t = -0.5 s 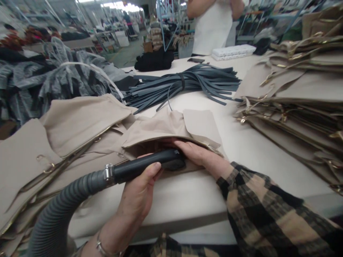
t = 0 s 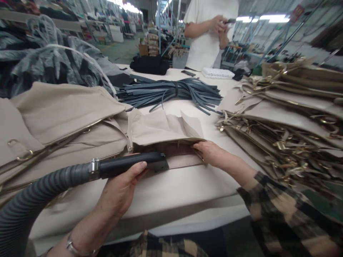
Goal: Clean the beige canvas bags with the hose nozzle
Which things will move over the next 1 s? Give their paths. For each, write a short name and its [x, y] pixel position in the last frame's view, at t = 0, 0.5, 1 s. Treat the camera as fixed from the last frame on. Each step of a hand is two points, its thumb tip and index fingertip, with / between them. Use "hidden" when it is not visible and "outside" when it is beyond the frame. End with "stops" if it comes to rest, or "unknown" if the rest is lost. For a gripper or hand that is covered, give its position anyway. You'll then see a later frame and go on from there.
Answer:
beige canvas bag: [165, 137] [170, 139] [172, 138]
right hand: [199, 151]/[191, 150] [203, 148]/[192, 146] [206, 152]/[197, 149]

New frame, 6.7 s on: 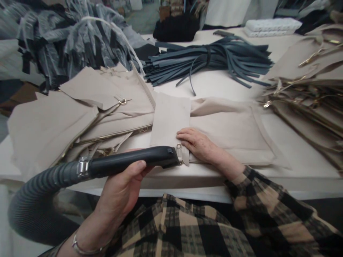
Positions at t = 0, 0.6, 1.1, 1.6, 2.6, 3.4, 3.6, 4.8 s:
black nozzle with gray hose: [132, 160] [92, 171] [103, 160] [85, 175] [124, 133] [147, 121] [152, 118] [137, 124]
beige canvas bag: [209, 132] [205, 133] [206, 131] [204, 130] [226, 143] [230, 144] stops
left hand: [143, 159]/[139, 154] [100, 172]/[99, 164] [112, 155]/[110, 152] [85, 178]/[91, 167] [135, 130]/[132, 128] [158, 117]/[151, 117] [162, 112]/[155, 112] [151, 122]/[146, 119]
right hand: [181, 141]/[174, 140] [173, 154]/[166, 151] [173, 153]/[167, 150] [157, 145]/[145, 140] [177, 139]/[173, 132] [176, 140]/[175, 139] [179, 139]/[177, 139] [182, 153]/[183, 148]

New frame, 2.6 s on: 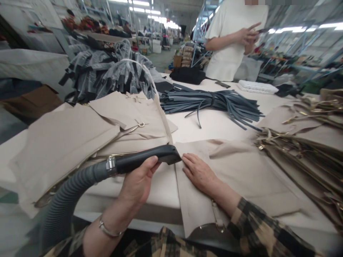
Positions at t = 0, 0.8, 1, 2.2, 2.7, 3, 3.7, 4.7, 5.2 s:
black nozzle with gray hose: [146, 157] [164, 148] [168, 146] [159, 151] [134, 169] [126, 175] [168, 187] [167, 181] [147, 173]
beige canvas bag: [230, 178] [233, 180] [234, 180] [233, 179] [228, 177] [231, 175] [238, 172] [242, 177] [235, 172]
left hand: [156, 156]/[152, 152] [175, 145]/[167, 143] [179, 142]/[171, 140] [172, 151]/[165, 146] [143, 165]/[143, 158] [136, 168]/[137, 160] [175, 193]/[171, 179] [168, 185]/[169, 173] [148, 173]/[145, 164]
right hand: [184, 167]/[180, 159] [183, 167]/[181, 166] [186, 167]/[183, 167] [188, 183]/[189, 177] [177, 189]/[174, 171] [190, 193]/[180, 186] [215, 174]/[212, 159] [209, 172]/[200, 155] [184, 160]/[181, 146]

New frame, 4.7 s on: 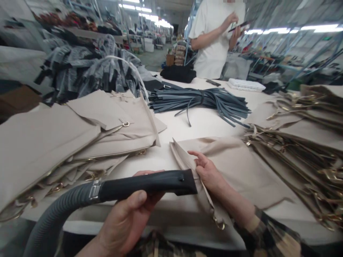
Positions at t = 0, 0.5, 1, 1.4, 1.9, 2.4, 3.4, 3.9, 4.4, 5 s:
black nozzle with gray hose: [146, 184] [126, 177] [112, 174] [132, 150] [155, 145] [121, 160] [133, 166] [152, 126] [164, 127] [145, 155]
beige canvas bag: [228, 175] [222, 170] [223, 173] [225, 175] [228, 178] [199, 162] [212, 161] [210, 162] [213, 162] [209, 158]
left hand: [145, 189]/[149, 176] [125, 177]/[125, 167] [110, 171]/[114, 164] [135, 147]/[136, 144] [158, 142]/[154, 141] [121, 160]/[124, 151] [135, 164]/[133, 152] [159, 122]/[155, 122] [172, 123]/[165, 123] [150, 154]/[148, 148]
right hand: [196, 171]/[187, 154] [171, 160]/[169, 146] unknown

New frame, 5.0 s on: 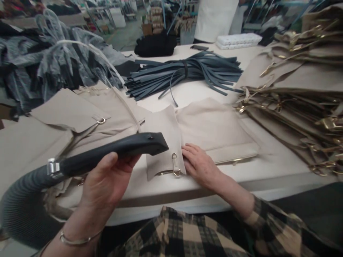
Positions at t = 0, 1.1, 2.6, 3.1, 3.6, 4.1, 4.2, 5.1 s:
black nozzle with gray hose: [114, 151] [145, 160] [189, 154] [219, 152] [218, 160] [215, 156] [201, 157] [211, 127]
beige canvas bag: [198, 136] [206, 136] [189, 129] [186, 128] [188, 128] [190, 128] [195, 132] [191, 152]
left hand: [117, 149]/[118, 142] [163, 164]/[156, 151] [204, 157]/[195, 144] [232, 157]/[219, 147] [230, 162]/[222, 152] [225, 160]/[216, 151] [210, 158]/[202, 147] [222, 127]/[212, 125]
right hand: [184, 160]/[177, 153] [171, 174]/[174, 141] [178, 179]/[180, 163] [177, 186]/[172, 180] unknown

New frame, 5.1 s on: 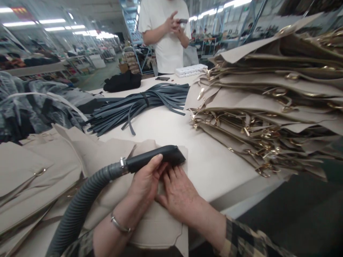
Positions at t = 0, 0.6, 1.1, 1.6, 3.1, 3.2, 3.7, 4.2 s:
black nozzle with gray hose: [153, 157] [65, 196] outside outside [62, 196] [58, 192] [107, 170] [106, 173]
beige canvas bag: [137, 189] [136, 203] [121, 197] hidden [168, 191] [167, 194] [173, 193] [170, 191]
left hand: [162, 155]/[157, 153] [54, 190]/[68, 187] outside unknown
right hand: [153, 197]/[160, 170] [206, 234]/[204, 221] [168, 201]/[168, 187] [91, 178]/[43, 158] [120, 201]/[120, 191] [121, 204]/[123, 197] [139, 204]/[137, 192] [139, 202]/[138, 190]

